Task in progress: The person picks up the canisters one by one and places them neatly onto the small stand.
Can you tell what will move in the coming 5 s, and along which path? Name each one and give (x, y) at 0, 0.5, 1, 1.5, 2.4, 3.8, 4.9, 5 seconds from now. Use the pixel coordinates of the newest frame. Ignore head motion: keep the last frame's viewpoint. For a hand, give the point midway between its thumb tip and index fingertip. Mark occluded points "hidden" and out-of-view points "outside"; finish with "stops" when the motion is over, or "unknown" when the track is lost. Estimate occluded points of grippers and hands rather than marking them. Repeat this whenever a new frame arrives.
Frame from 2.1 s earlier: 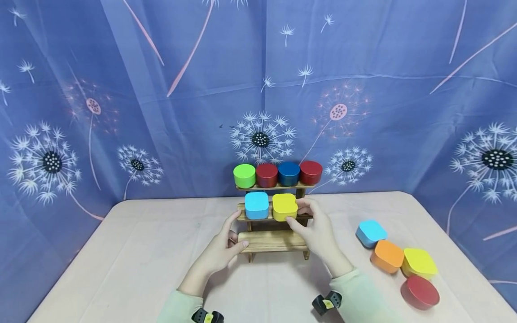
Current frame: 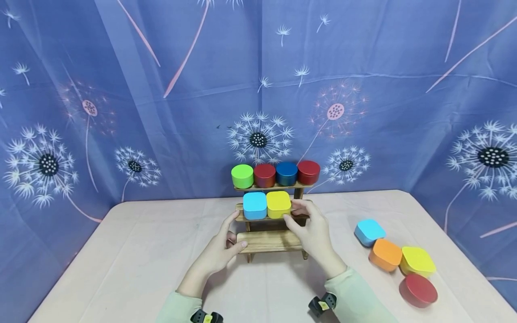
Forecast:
right hand: (290, 208) (295, 208) (304, 205) (325, 208) (356, 208) (372, 218) (369, 223) (369, 222)

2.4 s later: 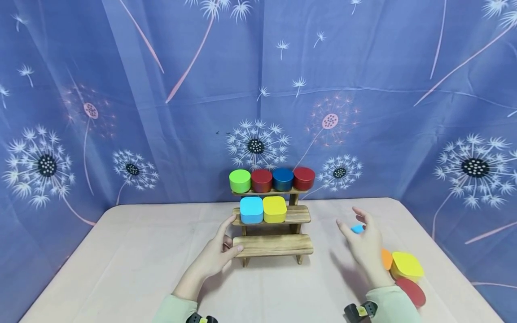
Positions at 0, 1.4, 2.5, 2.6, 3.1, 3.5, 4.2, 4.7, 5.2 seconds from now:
light blue square canister: (359, 233) (360, 238) (357, 234) (356, 233) (354, 227) (351, 224) (346, 222) (344, 220) (338, 220)
right hand: (349, 214) (364, 224) (361, 229) (361, 228) (357, 222) (353, 218) (348, 216) (346, 215) (342, 216)

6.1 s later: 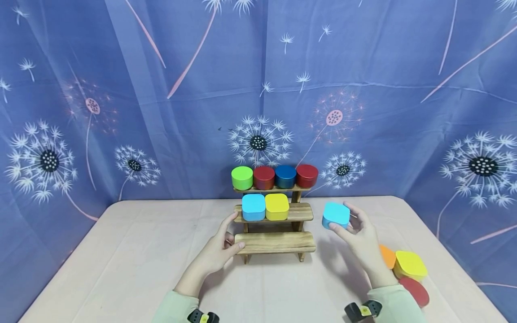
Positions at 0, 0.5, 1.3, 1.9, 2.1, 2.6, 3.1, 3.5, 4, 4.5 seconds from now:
light blue square canister: (336, 216) (329, 216) (322, 215) (317, 212) (315, 212) (308, 210) (304, 210) (302, 208) stops
right hand: (342, 214) (336, 213) (331, 215) (324, 210) (323, 209) (318, 210) (314, 211) stops

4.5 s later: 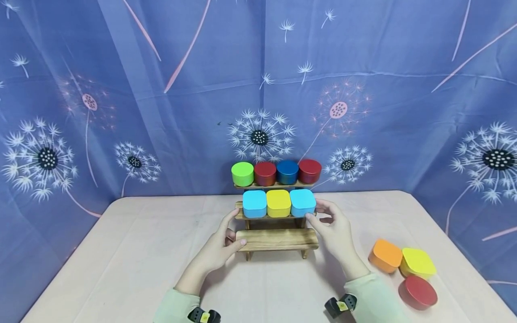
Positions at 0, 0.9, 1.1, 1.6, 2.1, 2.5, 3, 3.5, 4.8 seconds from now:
right hand: (313, 206) (313, 207) (313, 207) (321, 210) (332, 216) (343, 222) (359, 232) (375, 239) (380, 248)

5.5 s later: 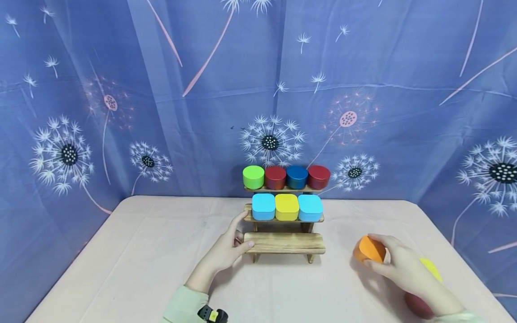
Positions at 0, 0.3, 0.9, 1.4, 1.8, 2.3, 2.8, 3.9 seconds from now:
orange square canister: (370, 250) (362, 247) (354, 243) (343, 240) (335, 239) (325, 242) (315, 244) (305, 241)
right hand: (368, 248) (362, 245) (354, 240) (344, 237) (334, 237) (326, 241) (315, 242) (307, 245)

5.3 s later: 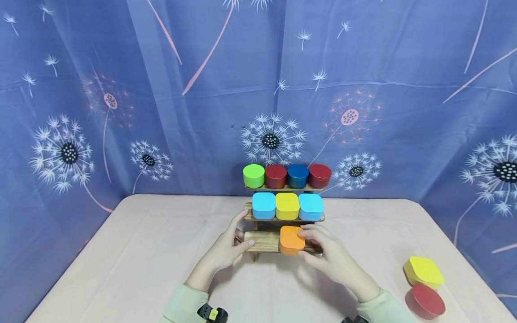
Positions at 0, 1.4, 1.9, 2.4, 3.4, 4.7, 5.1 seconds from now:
orange square canister: (292, 240) (271, 238) stops
right hand: (301, 245) (279, 243) (278, 241) (278, 242) (305, 244) (340, 232) (356, 226)

